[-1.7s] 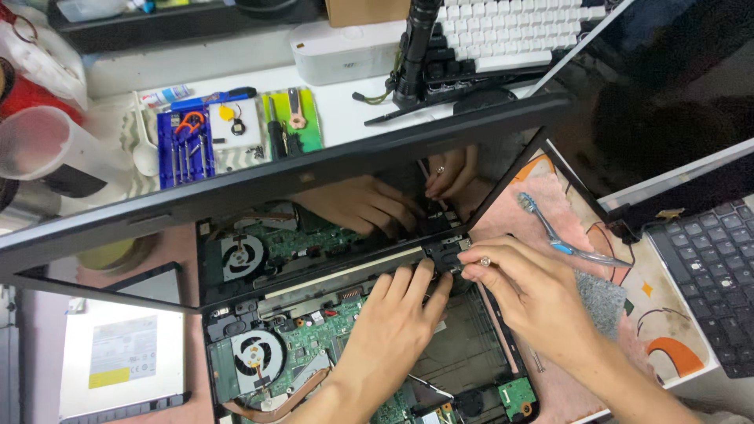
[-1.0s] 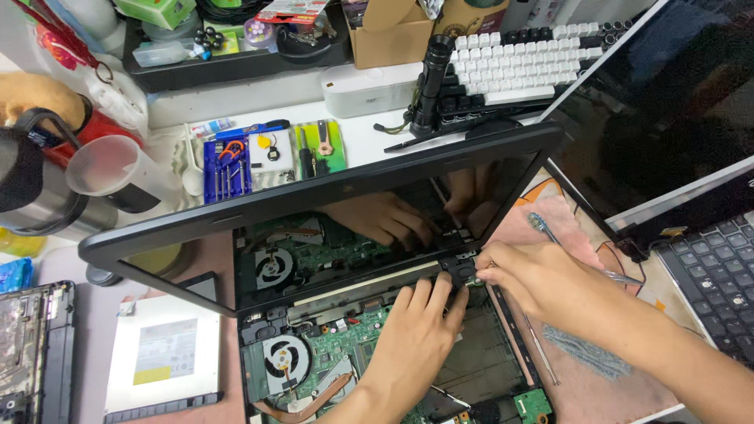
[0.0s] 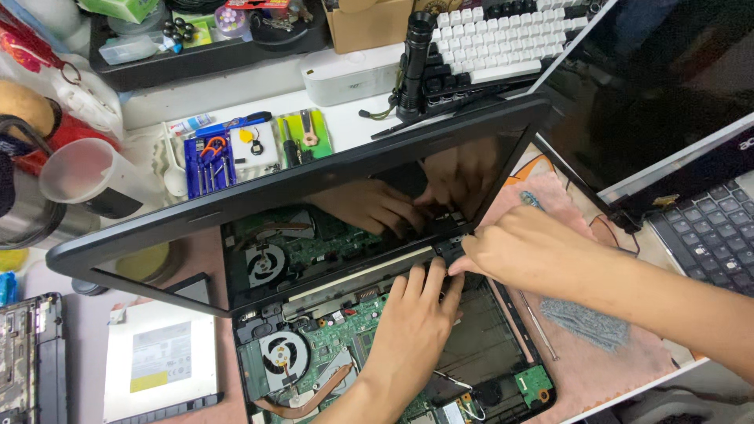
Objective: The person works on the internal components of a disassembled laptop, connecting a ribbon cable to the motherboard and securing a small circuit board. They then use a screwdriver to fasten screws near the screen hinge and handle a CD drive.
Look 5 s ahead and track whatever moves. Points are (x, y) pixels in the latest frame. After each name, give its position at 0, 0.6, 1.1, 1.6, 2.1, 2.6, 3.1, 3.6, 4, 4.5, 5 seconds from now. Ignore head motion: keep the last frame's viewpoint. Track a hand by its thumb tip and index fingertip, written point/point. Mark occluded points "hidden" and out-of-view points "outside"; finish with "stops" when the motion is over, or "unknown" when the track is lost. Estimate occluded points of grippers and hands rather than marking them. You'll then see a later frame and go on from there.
thin silver screwdriver: hidden hidden hidden hidden hidden hidden (463, 241) (465, 240) (532, 247) (556, 237) (558, 238)
left hand: (459, 313)/(457, 271) (459, 313)/(457, 272) (458, 312)/(456, 273) (458, 312)/(458, 273) (459, 314)/(457, 271) (459, 315)/(456, 271) (458, 315)/(454, 268) (460, 316)/(458, 271) (478, 318)/(458, 268) (497, 307)/(458, 272) (494, 306)/(459, 272)
right hand: (456, 272)/(489, 255) (471, 268)/(483, 260) (458, 275)/(485, 260) (461, 273)/(485, 260) (463, 271)/(489, 256) (458, 266)/(489, 257) (454, 262)/(483, 264) (461, 266)/(485, 268) (525, 253)/(511, 241) (546, 238)/(535, 226) (537, 245)/(527, 237)

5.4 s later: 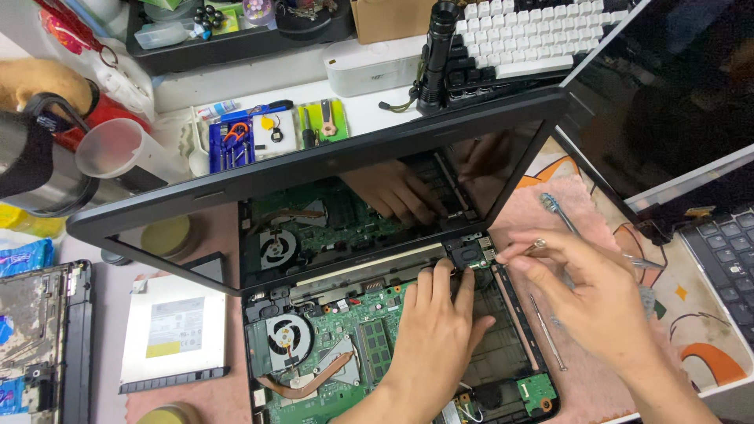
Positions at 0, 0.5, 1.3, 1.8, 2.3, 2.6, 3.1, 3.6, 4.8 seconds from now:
thin silver screwdriver: (524, 251) (507, 251) (484, 255) (498, 255) (611, 233) (551, 246) (516, 245) (525, 256) hidden
left hand: (492, 319)/(467, 269) (485, 331)/(469, 281) (428, 363)/(420, 318) (327, 378)/(324, 350) (288, 387)/(289, 366) (285, 383)/(286, 363) (277, 389)/(277, 371) (292, 392)/(302, 377) (303, 397)/(307, 375)
right hand: (519, 262)/(511, 242) (505, 266)/(499, 242) (486, 261)/(483, 253) (494, 260)/(496, 253) (592, 259)/(621, 265) (546, 260)/(568, 242) (524, 252)/(524, 247) (527, 256)/(512, 243) (458, 265)/(472, 273)

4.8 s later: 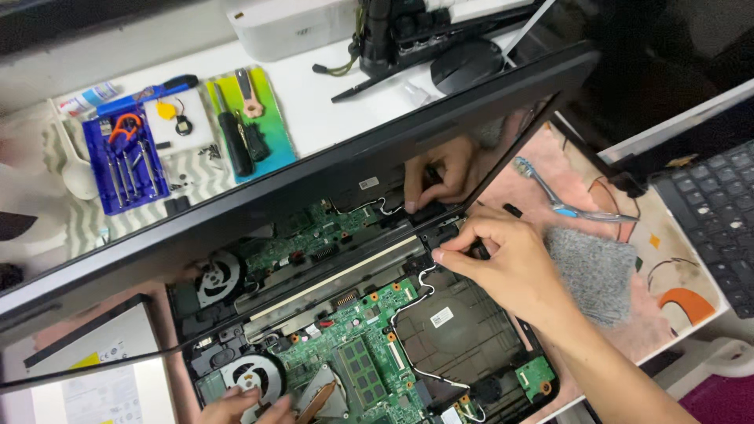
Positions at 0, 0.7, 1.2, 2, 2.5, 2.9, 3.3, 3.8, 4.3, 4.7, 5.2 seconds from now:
thin silver screwdriver: hidden hidden hidden (508, 226) (508, 226) (508, 226) (497, 216) (512, 227) (485, 317) (497, 275) (512, 226)
thin silver screwdriver: (539, 316) (539, 316) (539, 316) (539, 316) hidden hidden hidden hidden (443, 322) (465, 330) (467, 343)
left hand: (282, 420)/(282, 396) (330, 378)/(338, 374) (330, 386)/(335, 376) (326, 384)/(329, 377) (348, 372)/(351, 358) (342, 374)/(353, 349) (334, 372)/(336, 379) (378, 382)/(377, 349) (460, 360)/(451, 327) (464, 356)/(466, 351) (481, 353)/(473, 335)
right hand: (435, 254)/(453, 262) (437, 256)/(446, 257) (438, 256)/(445, 254) (548, 229)/(538, 217) (517, 294)/(505, 271) (536, 224)/(521, 206) (495, 225)/(508, 216) (518, 231)/(517, 223) (456, 333)/(447, 321) (517, 247)/(503, 255) (520, 240)/(507, 218)

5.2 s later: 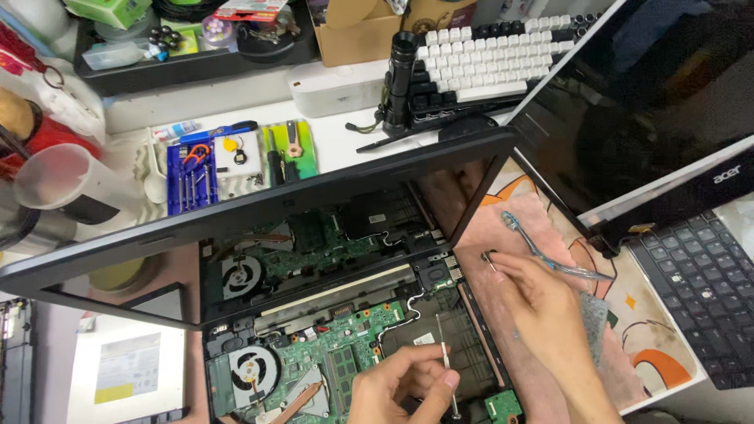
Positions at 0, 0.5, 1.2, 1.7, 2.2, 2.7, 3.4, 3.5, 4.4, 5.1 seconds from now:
thin silver screwdriver: (494, 266) (467, 277) stops
thin silver screwdriver: (448, 367) (488, 359) (463, 297) stops
left hand: (455, 371)/(451, 356) (482, 384)/(478, 362) outside outside outside (56, 376)/(48, 366) (123, 359)/(54, 340) (107, 370)/(40, 353) (189, 375)/(190, 333) (183, 375)/(189, 333)
right hand: (500, 280)/(491, 260) (499, 332)/(489, 338) (501, 281)/(500, 274) (472, 318)/(469, 285) (460, 288)/(467, 257) (436, 184)/(451, 208) (472, 297)/(473, 276) (461, 299)/(464, 275) (457, 302)/(448, 272) (456, 305)/(435, 285)

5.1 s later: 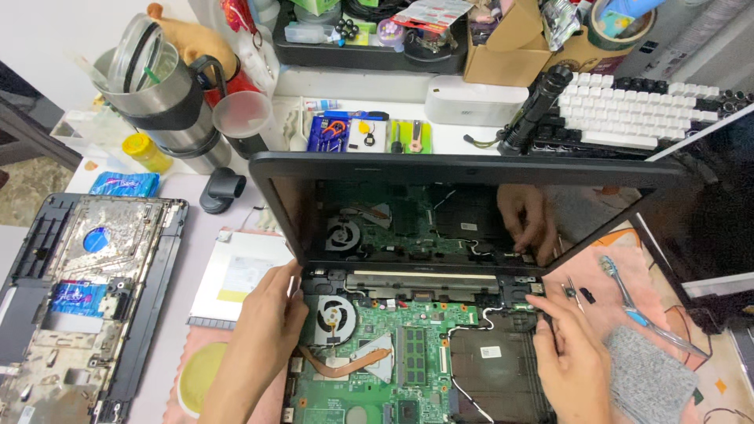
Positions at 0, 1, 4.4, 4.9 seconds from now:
silver CD drive: (242, 278) (246, 282) (505, 356) (570, 378)
round yellow-lidded tin: (206, 377) (206, 377) (190, 313) (198, 283)
left hand: (297, 299)/(309, 267) (240, 294)/(194, 270) (207, 327)/(201, 285) (254, 307)/(247, 279)
right hand: (546, 325)/(530, 299) (534, 324)/(543, 300) (573, 357)/(551, 344) (639, 341)/(604, 369)

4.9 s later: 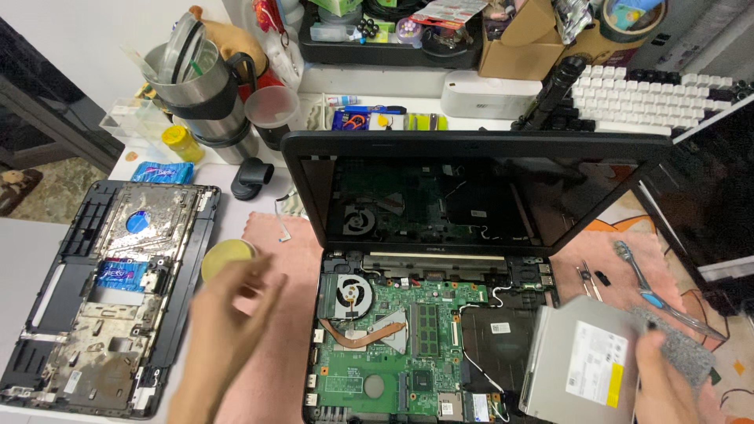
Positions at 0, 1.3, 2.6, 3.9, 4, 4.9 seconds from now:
black Dell laptop: (434, 261) (416, 268) (389, 268) (382, 266) (387, 266) (395, 336)
silver CD drive: (586, 363) (583, 351) (584, 357) (667, 371) (668, 369) (710, 335)
left hand: (283, 282)/(276, 257) (291, 253)/(296, 266) (262, 258)/(266, 281) (275, 249)/(278, 257) (284, 252)/(276, 267) outside/(228, 396)
right hand: (654, 323)/(620, 354) (593, 315)/(581, 323) (620, 308)/(596, 319) (725, 328)/(680, 320) (723, 320)/(676, 313) (733, 297)/(685, 278)

